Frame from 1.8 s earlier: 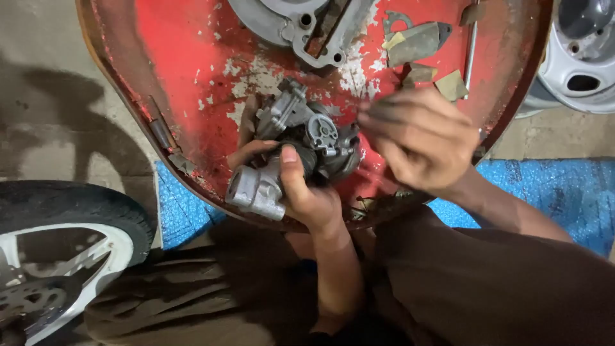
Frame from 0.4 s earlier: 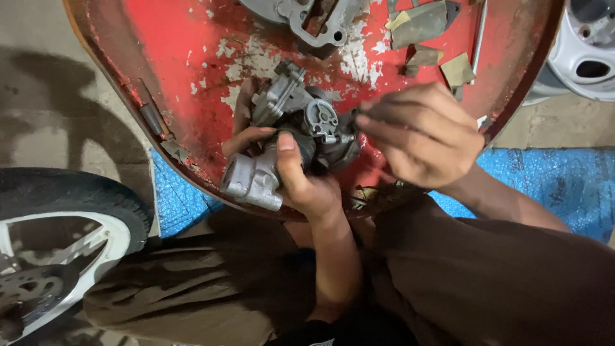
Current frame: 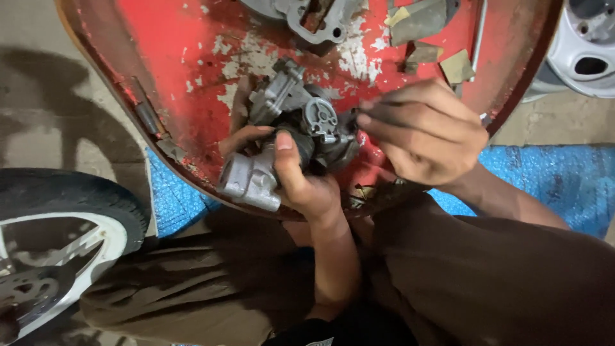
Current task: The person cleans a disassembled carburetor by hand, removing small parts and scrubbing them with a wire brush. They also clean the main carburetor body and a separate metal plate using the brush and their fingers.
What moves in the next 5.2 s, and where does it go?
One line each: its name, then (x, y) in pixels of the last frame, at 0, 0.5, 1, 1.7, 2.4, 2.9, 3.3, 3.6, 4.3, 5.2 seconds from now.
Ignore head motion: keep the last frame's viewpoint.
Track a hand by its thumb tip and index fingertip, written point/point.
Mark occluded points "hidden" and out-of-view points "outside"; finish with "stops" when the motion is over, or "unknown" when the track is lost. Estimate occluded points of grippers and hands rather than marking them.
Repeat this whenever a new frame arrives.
grey metal carburetor with intake pipe: (289, 138) (294, 135) (291, 136) (290, 134) (291, 133) (294, 133) (290, 136) (294, 132) (285, 131) (297, 163)
small dark grey sandpaper piece: (363, 111) (367, 110) (369, 104) (372, 101) (368, 92) (370, 95) (375, 105) stops
left hand: (284, 144)/(288, 105) (291, 144)/(304, 105) (282, 147)/(267, 113) (288, 146)/(270, 130) (283, 139)/(328, 113) (288, 141)/(307, 109) (262, 161)/(269, 132) (272, 144)/(282, 108) (259, 142)/(248, 118) (260, 169)/(258, 126)
right hand: (361, 125)/(358, 119) (374, 120)/(369, 124) (371, 111)/(363, 113) (376, 107)/(361, 108) (369, 104)/(360, 103) (372, 104)/(364, 106) (373, 111)/(373, 102) (376, 106)/(376, 99) (377, 112)/(371, 100) (376, 107)/(371, 100)

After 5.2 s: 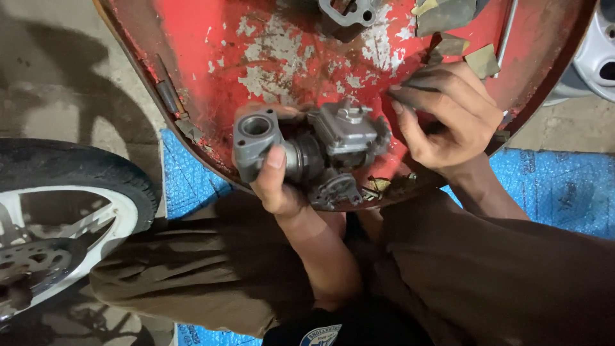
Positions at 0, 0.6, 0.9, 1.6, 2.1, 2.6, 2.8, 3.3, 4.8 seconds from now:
grey metal carburetor with intake pipe: (315, 152) (308, 148) (321, 135) (335, 122) (345, 98) (348, 91) (346, 99) (356, 118) (367, 154)
small dark grey sandpaper piece: (395, 96) (392, 98) (390, 102) hidden hidden hidden hidden hidden (408, 85)
left hand: (279, 155)/(278, 112) (255, 173)/(254, 112) (288, 154)/(266, 98) (360, 156)/(281, 94) (293, 126)/(287, 79) (300, 113)/(277, 75) (295, 119)/(272, 95) (197, 96)/(187, 77) (372, 164)/(352, 148)
right hand: (396, 100)/(393, 92) (392, 106)/(390, 94) (387, 108)/(385, 99) (355, 173)/(381, 74) (388, 154)/(404, 62) (384, 151)/(420, 66) (366, 160)/(400, 77) (353, 158)/(379, 83) (404, 115)/(426, 91)

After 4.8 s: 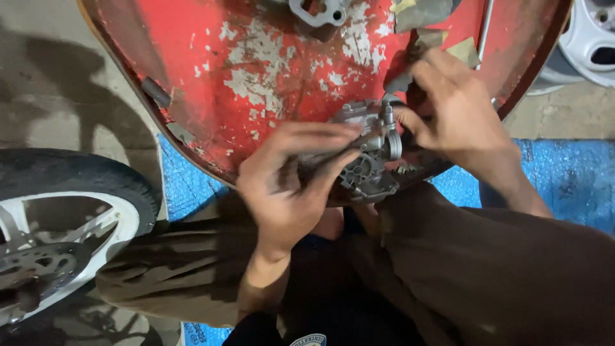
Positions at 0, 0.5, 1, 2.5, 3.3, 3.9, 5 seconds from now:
small dark grey sandpaper piece: (399, 82) (405, 91) (410, 96) (418, 118) (409, 122) (414, 134) (416, 107)
long rusty bolt: hidden hidden hidden (396, 117) (383, 124) (389, 133) (382, 136)
left hand: (360, 161)/(337, 146) (343, 139)/(344, 100) (319, 65)/(315, 44) (389, 128)/(386, 111) (374, 139)/(377, 117) (379, 147)/(382, 128) (372, 149)/(371, 130)
right hand: (396, 111)/(417, 87) (401, 111)/(419, 92) (391, 102)/(413, 96) (397, 136)/(415, 105) (393, 131)/(411, 107) (395, 145)/(415, 119) (425, 109)/(433, 97)

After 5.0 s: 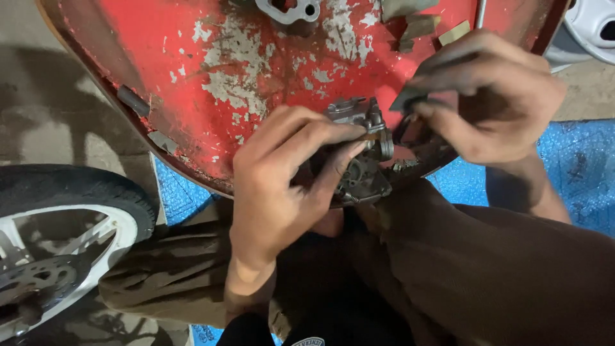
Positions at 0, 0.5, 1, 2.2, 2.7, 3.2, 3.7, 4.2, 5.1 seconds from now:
small dark grey sandpaper piece: (407, 99) (402, 108) (392, 116) (392, 120) (432, 92) (395, 115) (387, 122) (384, 127) (389, 131)
long rusty bolt: (368, 137) (369, 123) (370, 122) (371, 122) (374, 122) (375, 123) (373, 120) (374, 122) (374, 126)
left hand: (359, 150)/(356, 131) (360, 132)/(363, 119) (359, 131)/(366, 116) (360, 132)/(364, 114) (359, 140)/(364, 118) (355, 145)/(367, 120) (356, 138)/(366, 117) (353, 148)/(367, 119) (355, 149)/(367, 120)
right hand: (418, 101)/(426, 87) (413, 115)/(425, 105) (388, 128)/(394, 125) (383, 129)/(391, 129) (434, 92)/(450, 84) (399, 118)/(398, 117) (387, 137)/(384, 127) (391, 164)/(386, 136) (391, 167)/(381, 141)

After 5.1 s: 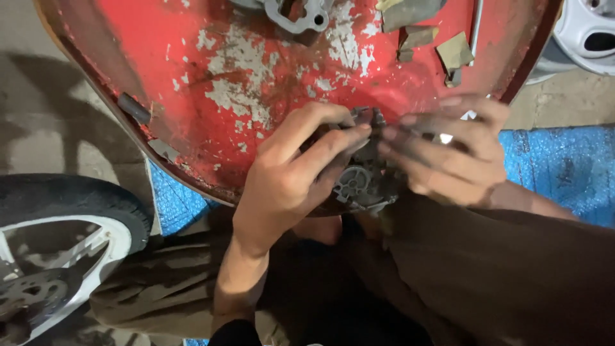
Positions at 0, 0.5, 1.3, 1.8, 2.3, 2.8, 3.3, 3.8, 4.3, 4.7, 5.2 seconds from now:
small dark grey sandpaper piece: (384, 138) (383, 138) (391, 128) (388, 135) (387, 136) (381, 139) (380, 139) (386, 136) (381, 136) (380, 137) (423, 90)
left hand: (352, 156)/(364, 128) (347, 155)/(362, 128) (350, 151)/(362, 128) (354, 152)/(363, 128) (354, 153)/(366, 127) (350, 149)/(364, 125) (351, 155)/(364, 129) (353, 153)/(368, 128) (354, 149)/(364, 127) (351, 155)/(366, 130) (357, 142)/(361, 130)
right hand: (388, 174)/(377, 148) (377, 166)/(373, 149) (390, 156)/(381, 132) (390, 171)/(379, 140) (390, 175)/(379, 145) (386, 172)/(373, 148) (388, 166)/(374, 145) (390, 170)/(379, 142) (386, 170)/(372, 141) (383, 172)/(375, 148) (429, 86)/(425, 90)

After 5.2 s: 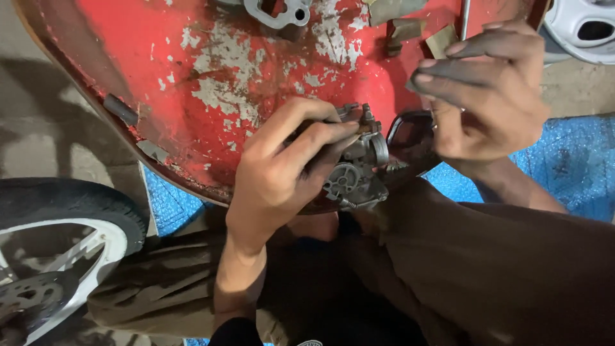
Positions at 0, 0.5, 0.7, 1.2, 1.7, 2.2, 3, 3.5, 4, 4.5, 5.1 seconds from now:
small dark grey sandpaper piece: (416, 83) (397, 116) (379, 125) (377, 123) (384, 118) (416, 95) (384, 125) (418, 80) (399, 122) (389, 122) (383, 132)
long rusty bolt: (362, 130) (364, 129) (363, 126) (360, 124) (363, 126) (364, 126) (365, 126) (369, 126) (370, 128) (367, 131) (354, 144)
left hand: (349, 136)/(352, 124) (351, 139)/(352, 124) (355, 136)/(355, 121) (350, 135)/(350, 120) (351, 137)/(354, 122) (352, 137)/(355, 122) (354, 137)/(356, 123) (358, 135)/(358, 123) (353, 140)/(361, 125) (346, 143)/(359, 128) (353, 157)/(347, 131)
right hand: (422, 78)/(418, 82) (398, 138)/(399, 125) (384, 148)/(372, 137) (379, 150)/(369, 127) (388, 140)/(373, 123) (426, 103)/(417, 96) (388, 169)/(373, 129) (436, 84)/(420, 77) (409, 137)/(406, 128) (384, 139)/(399, 116) (386, 156)/(397, 151)

